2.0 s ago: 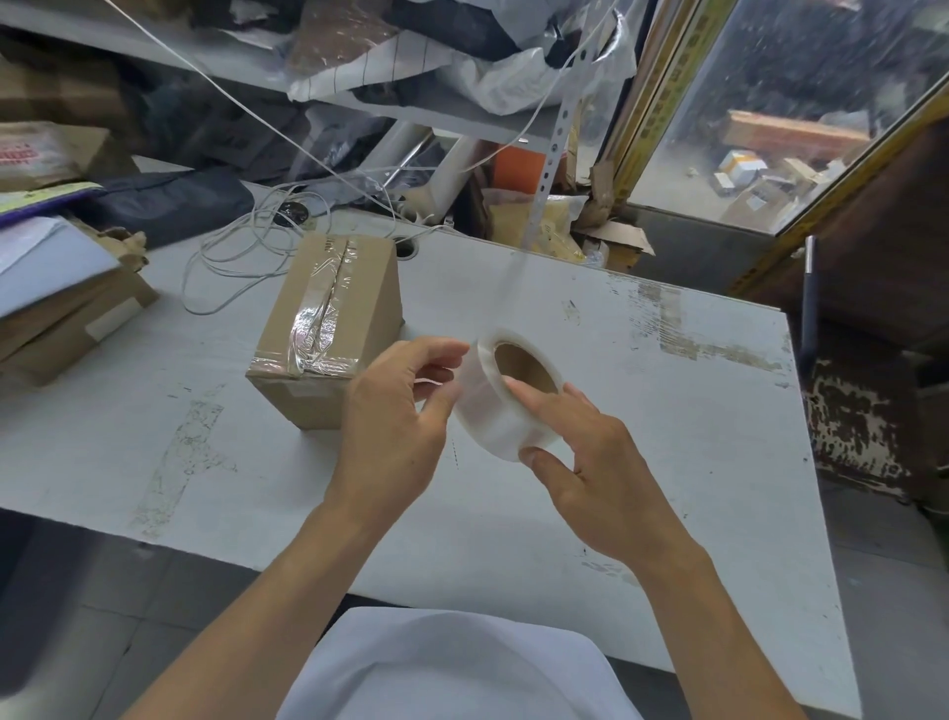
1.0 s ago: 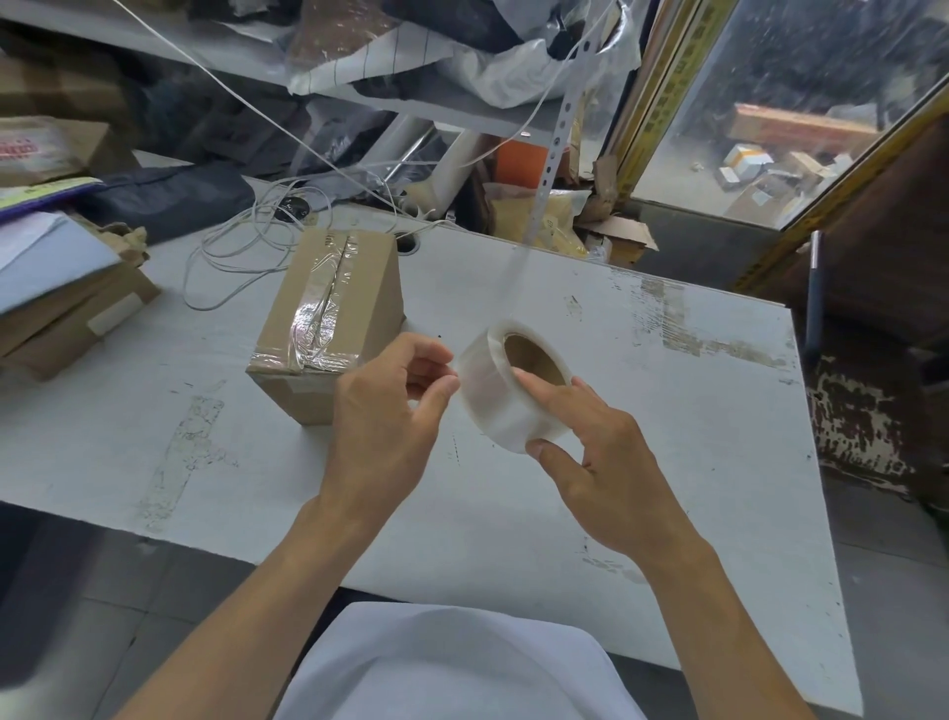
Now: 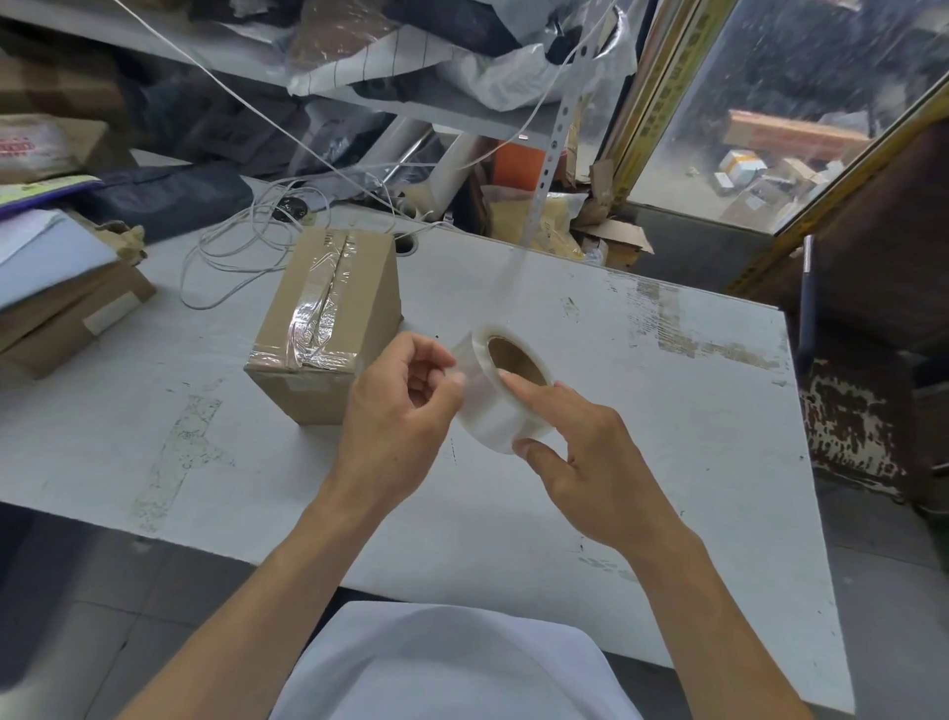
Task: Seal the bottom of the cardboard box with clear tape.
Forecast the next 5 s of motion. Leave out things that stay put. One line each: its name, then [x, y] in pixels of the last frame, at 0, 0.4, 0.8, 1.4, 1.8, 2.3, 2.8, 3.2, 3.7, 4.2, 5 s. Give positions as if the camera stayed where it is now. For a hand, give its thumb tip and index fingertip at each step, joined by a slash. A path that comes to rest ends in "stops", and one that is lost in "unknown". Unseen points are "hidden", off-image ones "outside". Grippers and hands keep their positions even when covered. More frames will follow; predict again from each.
brown cardboard box: [326, 322] [326, 322] [326, 322] [326, 322] [326, 322] [326, 322] [326, 322] [325, 310] [324, 310] [334, 310] [343, 309]
roll of clear tape: [501, 387] [497, 390] [505, 405] [486, 321] [438, 245] [406, 219] [418, 233] [416, 246] [413, 248] [416, 258] [453, 307]
small white oval cutter: hidden hidden hidden hidden [532, 392] [532, 392] [532, 392] [532, 392] [532, 392] [532, 392] [539, 296]
left hand: [460, 372]/[459, 364] [457, 370]/[463, 381] [479, 364]/[461, 369] [391, 267]/[384, 274] [276, 197]/[272, 205] [269, 195]/[267, 206] [289, 212]/[288, 225] [307, 236]/[313, 251] [293, 249]/[282, 246] [387, 291]/[352, 226] [394, 276]/[348, 212]
right hand: [521, 441]/[498, 368] [514, 439]/[494, 366] [521, 417]/[492, 356] [453, 350]/[485, 294] [402, 271]/[441, 236] [375, 211]/[425, 234] [388, 216]/[438, 247] [380, 228]/[439, 262] [372, 228]/[433, 265] [406, 256]/[425, 240] [524, 288]/[528, 300]

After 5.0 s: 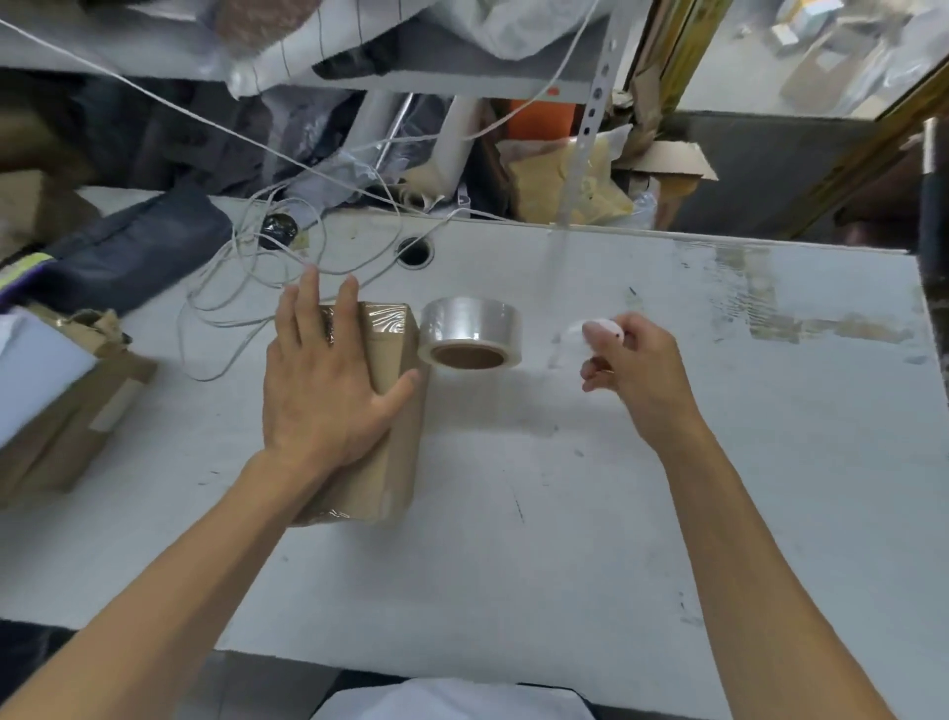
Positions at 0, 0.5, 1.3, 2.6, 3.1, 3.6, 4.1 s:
brown cardboard box: [363, 413] [362, 410] [365, 412] [341, 493] [326, 563] [328, 572] [326, 577]
small white oval cutter: [605, 333] [455, 314] [451, 367] [597, 440] stops
left hand: [418, 363]/[342, 276] [412, 368]/[342, 283] [410, 366]/[338, 285] [391, 417]/[315, 327] [322, 479]/[296, 435] [303, 485]/[310, 442] [302, 480]/[316, 446]
right hand: [586, 329]/[592, 343] [447, 300]/[459, 305] [453, 346]/[463, 352] [410, 399]/[415, 388] [392, 474]/[393, 448] [398, 491]/[403, 448] [388, 473]/[387, 444]

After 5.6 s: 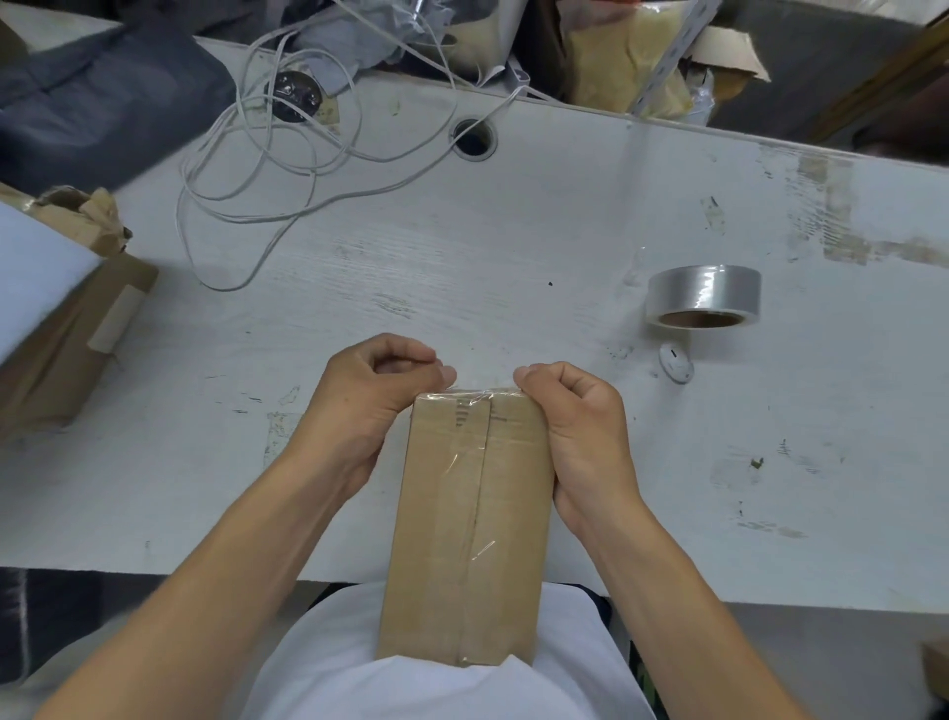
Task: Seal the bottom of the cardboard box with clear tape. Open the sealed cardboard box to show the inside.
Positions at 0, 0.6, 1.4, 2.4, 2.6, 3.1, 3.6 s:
brown cardboard box: [470, 524] [471, 531] [469, 544] [421, 396] [462, 351] [486, 285] [478, 317]
left hand: [452, 377]/[438, 363] [469, 414]/[481, 391] [470, 520]/[438, 385] [513, 471]/[497, 310] [415, 385]/[379, 284] [405, 363]/[336, 233] [411, 317]/[366, 219]
right hand: [509, 375]/[534, 391] [511, 401]/[487, 387] [477, 489]/[515, 380] [477, 434]/[532, 309] [538, 426]/[586, 298] [534, 337]/[617, 251] [559, 332]/[595, 269]

